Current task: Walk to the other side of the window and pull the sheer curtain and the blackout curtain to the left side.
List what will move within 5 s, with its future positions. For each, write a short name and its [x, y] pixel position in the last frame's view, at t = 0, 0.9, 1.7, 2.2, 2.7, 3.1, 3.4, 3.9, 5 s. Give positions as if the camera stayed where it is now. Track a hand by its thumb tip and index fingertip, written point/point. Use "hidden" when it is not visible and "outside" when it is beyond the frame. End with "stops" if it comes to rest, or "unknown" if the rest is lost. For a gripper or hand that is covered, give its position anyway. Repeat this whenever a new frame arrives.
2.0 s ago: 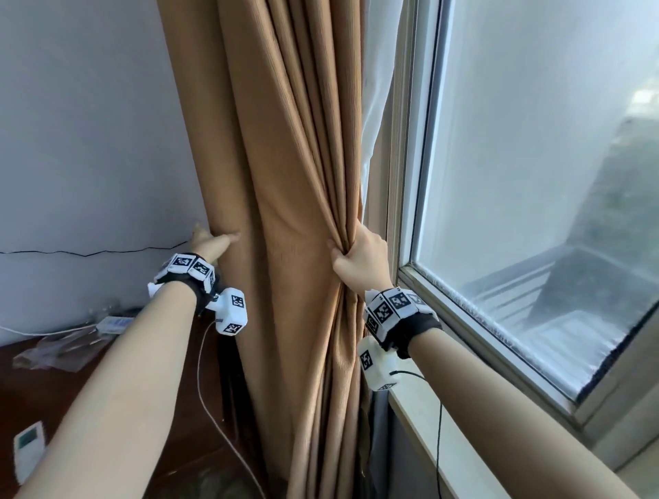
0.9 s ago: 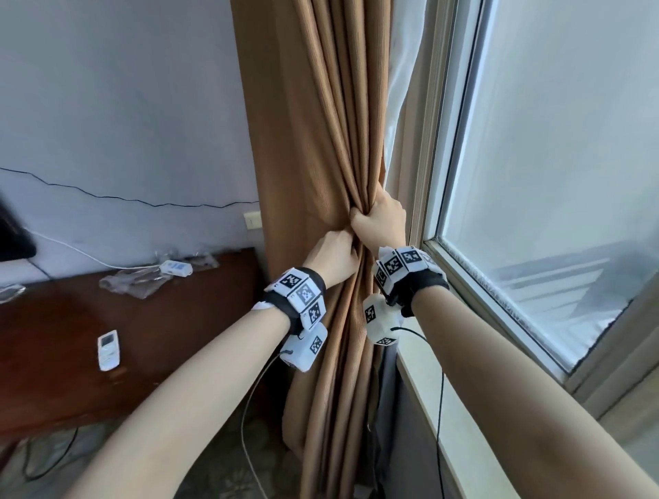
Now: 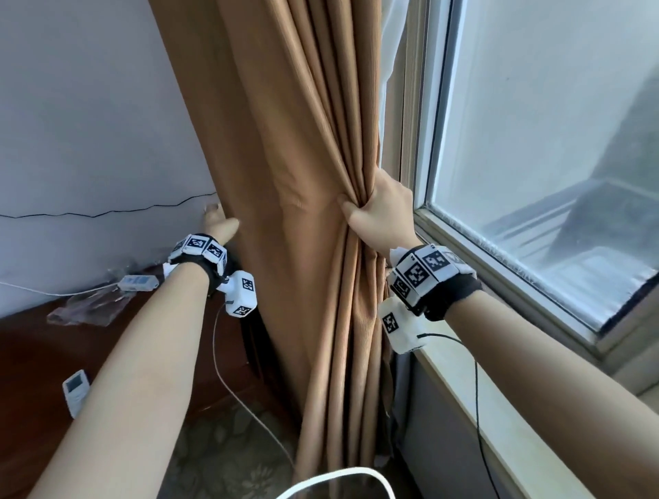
brown curtain bunched with white layer: [319, 211] [315, 212] [312, 223] [318, 211] [325, 211] [315, 217] [318, 211] [320, 211] [324, 207]
left hand: [239, 224]/[227, 214] [269, 234]/[254, 230] [330, 274]/[336, 257] [234, 237]/[210, 219] [255, 201]/[236, 195] [264, 221]/[253, 221] [315, 244]/[305, 252] [352, 274]/[354, 254] [251, 198]/[246, 203]
right hand: [347, 203]/[356, 190] [339, 201]/[341, 169] [329, 215]/[339, 175] [346, 214]/[354, 195] [341, 211]/[352, 197] [336, 210]/[345, 190] [333, 213]/[340, 185] [340, 216]/[350, 172] [345, 209]/[345, 182]

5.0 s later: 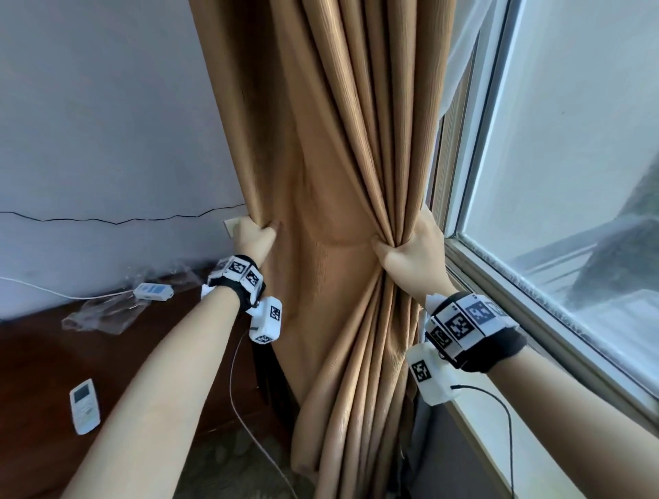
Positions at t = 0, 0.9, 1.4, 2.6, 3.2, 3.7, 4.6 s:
brown curtain bunched with white layer: [355, 237] [360, 232] [366, 220] [347, 238] [360, 225] [367, 221] [373, 213]
left hand: [279, 220]/[272, 225] [395, 298]/[389, 255] [286, 240]/[277, 217] [315, 266]/[306, 287] [365, 286]/[365, 281] [322, 227]/[303, 206] [389, 219]/[358, 202]
right hand: [380, 243]/[382, 215] [357, 236]/[382, 195] [386, 250]/[384, 219] [366, 255]/[370, 212] [361, 242]/[373, 203] [378, 239]/[391, 230] [391, 234]/[390, 194]

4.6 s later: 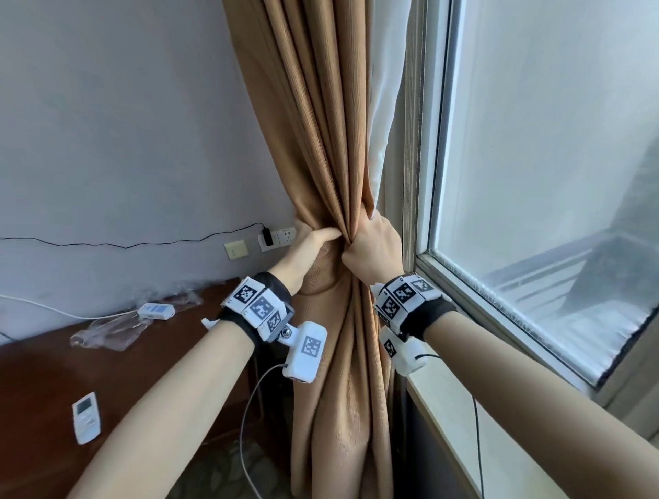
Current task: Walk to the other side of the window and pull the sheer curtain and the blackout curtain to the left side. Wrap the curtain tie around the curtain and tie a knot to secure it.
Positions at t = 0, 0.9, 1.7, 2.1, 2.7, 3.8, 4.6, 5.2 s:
brown curtain bunched with white layer: [338, 226] [321, 213] [312, 212] [312, 211] [309, 209] [309, 210] [313, 202] [311, 208]
brown fabric curtain tie: hidden hidden [378, 363] [379, 377] [402, 379] [310, 297] [317, 294] [319, 295]
left hand: [348, 231]/[327, 218] [356, 216]/[310, 210] [344, 216]/[306, 204] [343, 214]/[302, 203] [340, 212]/[297, 199] [340, 217]/[295, 207] [335, 219]/[309, 207] [336, 214]/[316, 209]
right hand: [352, 243]/[352, 211] [342, 279]/[339, 237] [375, 304]/[361, 313] [361, 323]/[362, 332] [390, 298]/[368, 302] [320, 327]/[289, 307] [324, 290]/[330, 248] [308, 282]/[343, 211]

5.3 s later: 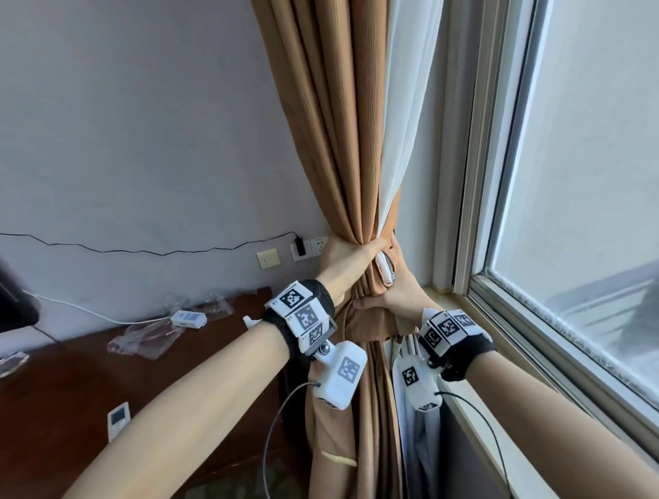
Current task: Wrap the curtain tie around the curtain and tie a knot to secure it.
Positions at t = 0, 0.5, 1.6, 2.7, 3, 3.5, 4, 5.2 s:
brown fabric curtain tie: [369, 324] [362, 314] [351, 310] [352, 308] [359, 311] [350, 306] [359, 315] [367, 325]
left hand: [391, 238]/[369, 231] [379, 248]/[372, 235] [296, 290]/[305, 288] [301, 256]/[313, 257] [315, 296]/[328, 286] [314, 286]/[300, 291] [316, 288]/[314, 286] [355, 280]/[366, 284]
right hand: [356, 308]/[387, 234] [364, 297]/[369, 267] [362, 297]/[377, 266] [357, 295]/[374, 258] [367, 294]/[384, 256] [368, 293]/[384, 256] [365, 296]/[383, 258] [362, 307]/[382, 283]

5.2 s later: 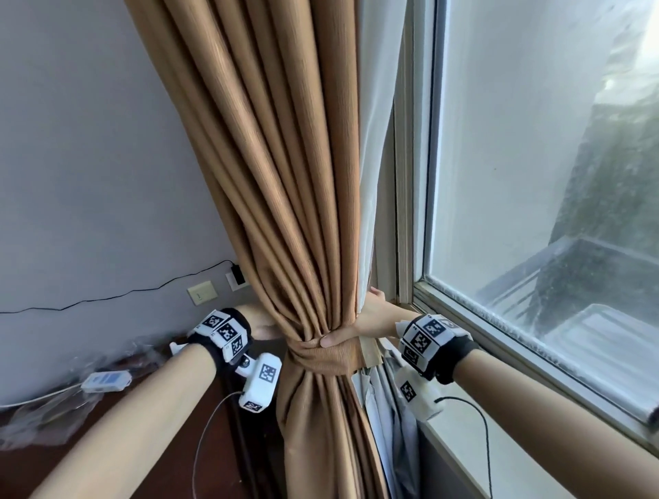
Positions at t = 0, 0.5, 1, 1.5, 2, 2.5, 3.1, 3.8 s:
brown curtain bunched with white layer: [309, 262] [315, 262] [341, 275] [334, 279] [341, 279] [343, 282] [350, 286] [343, 291]
brown fabric curtain tie: [324, 357] [332, 356] [359, 360] [355, 361] [361, 369] [361, 366] [361, 363] [354, 368]
left hand: [305, 310]/[318, 313] [311, 348]/[307, 313] [380, 342]/[315, 293] [365, 329]/[311, 299] [374, 338]/[314, 301] [373, 337]/[315, 301] [373, 330]/[318, 300] [376, 346]/[319, 316]
right hand: [318, 342]/[333, 307] [328, 343]/[331, 303] [395, 355]/[382, 314] [412, 365]/[400, 367] [390, 358]/[395, 363] [391, 349]/[403, 357] [374, 350]/[396, 346] [384, 375]/[383, 352]

